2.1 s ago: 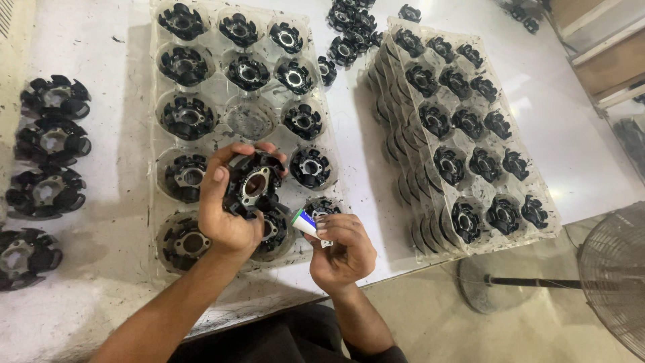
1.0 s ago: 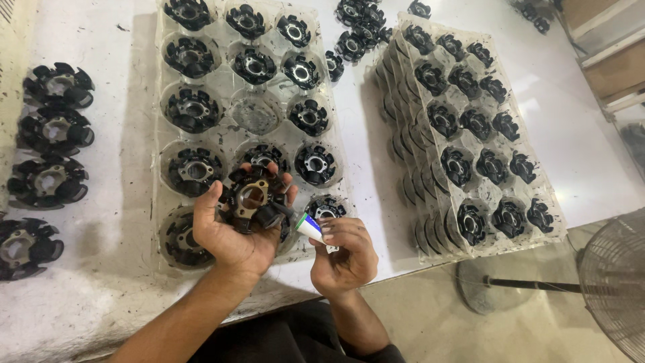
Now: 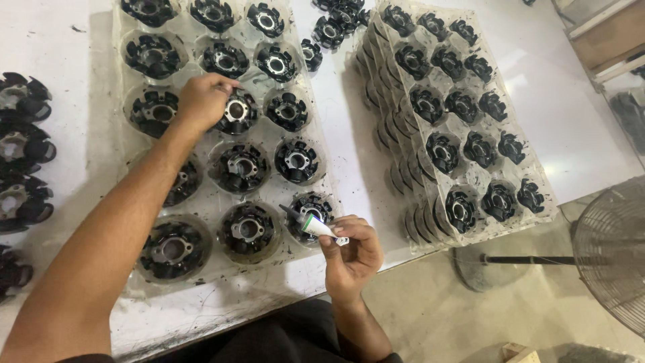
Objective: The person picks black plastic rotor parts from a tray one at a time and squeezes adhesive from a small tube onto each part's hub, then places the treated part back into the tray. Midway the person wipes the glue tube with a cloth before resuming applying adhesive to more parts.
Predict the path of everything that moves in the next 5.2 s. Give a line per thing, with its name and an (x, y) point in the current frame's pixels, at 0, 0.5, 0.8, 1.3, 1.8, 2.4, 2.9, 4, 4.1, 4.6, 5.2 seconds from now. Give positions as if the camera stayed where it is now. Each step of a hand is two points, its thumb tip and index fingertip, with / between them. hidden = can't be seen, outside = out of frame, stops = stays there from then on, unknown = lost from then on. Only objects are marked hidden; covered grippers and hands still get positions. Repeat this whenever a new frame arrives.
small white adhesive tube: (317, 227) (343, 231) (343, 223) (292, 212) (289, 229) (286, 228) (285, 228) (292, 232) (292, 231) (324, 231) (317, 239)
black rotor with metal hub: (225, 61) (225, 61) (232, 107) (191, 170) (214, 203) (216, 200) (208, 197) (222, 206) (222, 205) (208, 37) (219, 58)
left hand: (231, 83)/(236, 83) (236, 75)/(211, 58) (234, 107)/(234, 110) (164, 171)/(192, 132) (215, 204)/(233, 171) (216, 196)/(232, 167) (195, 190)/(213, 157) (183, 190)/(224, 174) (183, 187)/(224, 173) (182, 7)/(184, 8) (276, 115)/(273, 108)
right hand: (323, 236)/(340, 233) (351, 241)/(362, 233) (349, 233)/(358, 225) (292, 223)/(309, 222) (295, 230)/(310, 235) (296, 231)/(306, 235) (295, 230)/(307, 234) (299, 235)/(312, 240) (300, 235)/(312, 238) (329, 239)/(346, 237) (321, 249)/(336, 247)

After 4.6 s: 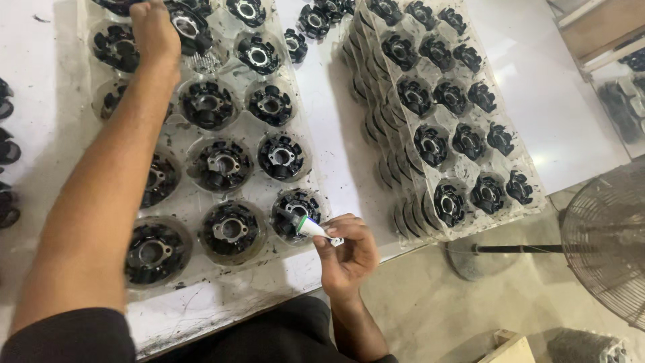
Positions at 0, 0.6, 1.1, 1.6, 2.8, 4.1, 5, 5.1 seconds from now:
small white adhesive tube: (311, 228) (304, 237) (335, 233) (272, 232) (266, 231) (271, 242) (272, 242) (297, 242)
black rotor with metal hub: (185, 27) (196, 50) stops
black rotor with metal hub: (270, 105) (276, 105) (257, 151) (136, 230) (162, 231) (189, 232) (194, 220) (198, 196)
left hand: outside (262, 109)/(259, 102) (265, 154)/(249, 155) (132, 224)/(151, 151) (184, 207)/(207, 174) (159, 212)/(194, 185) (156, 199)/(198, 182) (162, 177)/(204, 161)
right hand: (317, 236)/(334, 234) (309, 246)/(324, 244) (336, 244)/(356, 240) (274, 241)/(293, 238) (281, 238)/(285, 237) (280, 244)/(293, 251) (281, 249)/(294, 251) (301, 247)/(320, 249)

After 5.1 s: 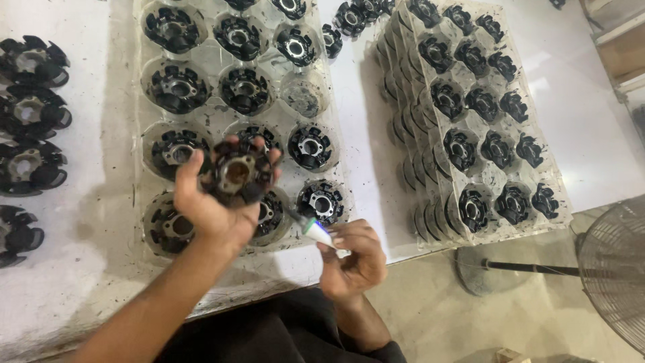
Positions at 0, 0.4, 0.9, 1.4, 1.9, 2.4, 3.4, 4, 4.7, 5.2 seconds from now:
small white adhesive tube: (317, 232) (348, 235) (357, 233) (361, 205) (320, 212) (302, 252) (303, 250) (304, 241) (302, 241) (308, 233)
black rotor with metal hub: (238, 172) (302, 89) (305, 97) stops
black rotor with metal hub: (295, 46) (295, 46) (295, 46) (282, 95) (178, 153) (231, 210) (253, 215) (239, 204) (245, 207) (245, 199)
left hand: (196, 155)/(236, 145) (295, 57)/(297, 68) (300, 64)/(271, 49) (293, 104)/(276, 114) (158, 187)/(144, 122) (195, 212)/(232, 172) (243, 214)/(261, 191) (200, 195)/(228, 166) (209, 193)/(241, 177) (210, 179)/(244, 168)
right hand: (321, 237)/(339, 241) (349, 242)/(366, 247) (360, 242)/(374, 246) (374, 212)/(379, 201) (330, 218)/(337, 203) (301, 258)/(326, 257) (313, 253)/(326, 261) (309, 247)/(324, 252) (305, 244)/(321, 255) (312, 242)/(330, 242)

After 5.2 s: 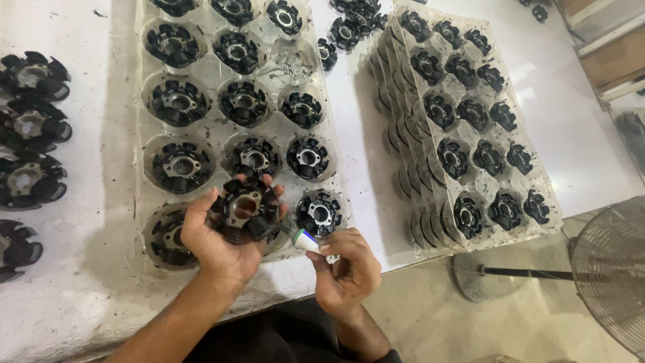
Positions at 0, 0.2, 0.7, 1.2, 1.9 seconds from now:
small white adhesive tube: (306, 242) (345, 249) (346, 250) (366, 244) (353, 228)
black rotor with metal hub: (245, 209) (256, 175) (291, 59) (287, 65) (287, 65)
black rotor with metal hub: (173, 4) (173, 4) (173, 4) (173, 4) (218, 25)
left hand: (209, 190)/(243, 178) (233, 149)/(255, 148) (285, 29)/(283, 34) outside (222, 28)/(212, 20)
right hand: (310, 251)/(328, 250) (351, 257)/(366, 256) (347, 259)/(360, 256) (381, 256)/(380, 249) (358, 236)/(362, 226)

